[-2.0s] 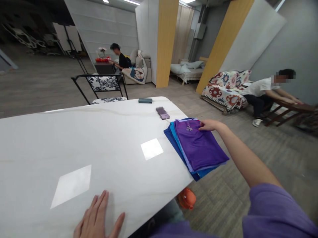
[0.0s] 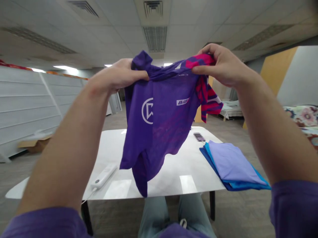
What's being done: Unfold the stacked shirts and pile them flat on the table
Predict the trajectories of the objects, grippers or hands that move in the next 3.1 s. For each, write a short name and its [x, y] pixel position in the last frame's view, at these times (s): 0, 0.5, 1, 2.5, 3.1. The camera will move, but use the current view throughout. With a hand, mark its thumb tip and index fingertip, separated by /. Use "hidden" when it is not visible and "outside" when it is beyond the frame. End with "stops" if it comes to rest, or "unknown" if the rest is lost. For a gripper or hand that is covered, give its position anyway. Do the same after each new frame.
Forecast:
purple shirt with pink-striped sleeve: [161, 116] [168, 145] [163, 143] [159, 159] [159, 159]
right hand: [192, 70]/[195, 60] [215, 90]/[211, 86] [187, 100]/[191, 104] [212, 149]/[217, 146] [223, 142]/[227, 143]

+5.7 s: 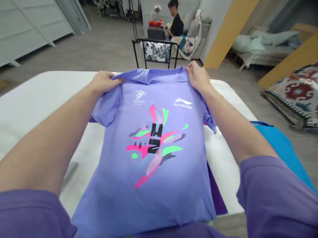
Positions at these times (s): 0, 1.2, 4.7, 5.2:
lavender printed T-shirt: [152, 149] [313, 176] stops
blue PEAK T-shirt: hidden [262, 165] outside outside
blue PEAK T-shirt: hidden hidden outside [314, 195]
left hand: [126, 81]/[115, 83] [235, 118]/[219, 119] [168, 77]/[155, 71] [274, 137]/[265, 133]
right hand: [187, 71]/[188, 69] [283, 156]/[270, 152] [282, 109]/[278, 109] [297, 146]/[292, 142]

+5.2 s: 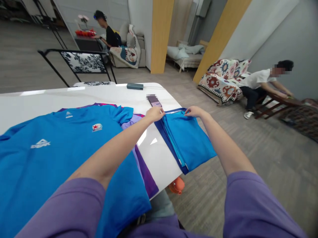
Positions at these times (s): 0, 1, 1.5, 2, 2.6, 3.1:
blue PEAK T-shirt: [191, 139] [209, 93] hidden hidden [82, 190] [82, 190]
left hand: [165, 115]/[163, 114] [175, 0]/[167, 5] unknown
right hand: [185, 116]/[186, 115] [238, 44]/[242, 50] unknown

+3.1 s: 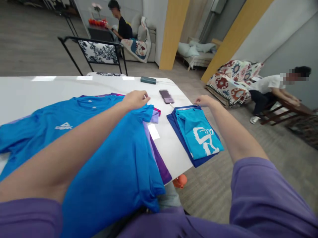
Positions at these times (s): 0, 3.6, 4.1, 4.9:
royal blue polo shirt: [181, 138] [183, 90] [120, 114] outside
left hand: [149, 100]/[146, 99] [169, 53]/[165, 52] unknown

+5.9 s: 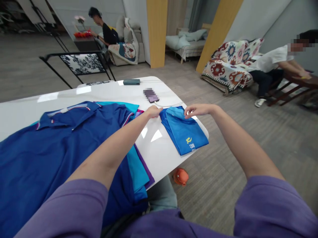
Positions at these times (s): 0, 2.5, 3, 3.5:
blue Yantai Marathon shirt: [184, 130] hidden [80, 162] [80, 162]

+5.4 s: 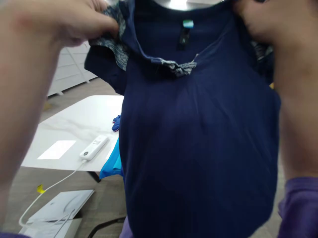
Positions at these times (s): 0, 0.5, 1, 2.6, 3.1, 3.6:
purple shirt with pink-striped sleeve: [197, 163] [197, 163] [197, 163] [197, 163] [197, 163] [136, 116]
lavender printed T-shirt: [192, 125] [192, 125] [192, 125] [192, 125] [192, 125] [129, 119]
turquoise shirt with white print: [191, 160] [191, 160] [191, 160] [191, 160] [191, 160] [98, 134]
royal blue polo shirt: [100, 131] [100, 131] [100, 131] [100, 131] [100, 131] [79, 125]
blue Yantai Marathon shirt: [159, 134] [159, 134] [159, 134] [159, 134] [159, 134] [104, 111]
dark navy shirt with gray shoulders: hidden [154, 147] [149, 139] [101, 117] [97, 115] [87, 114]

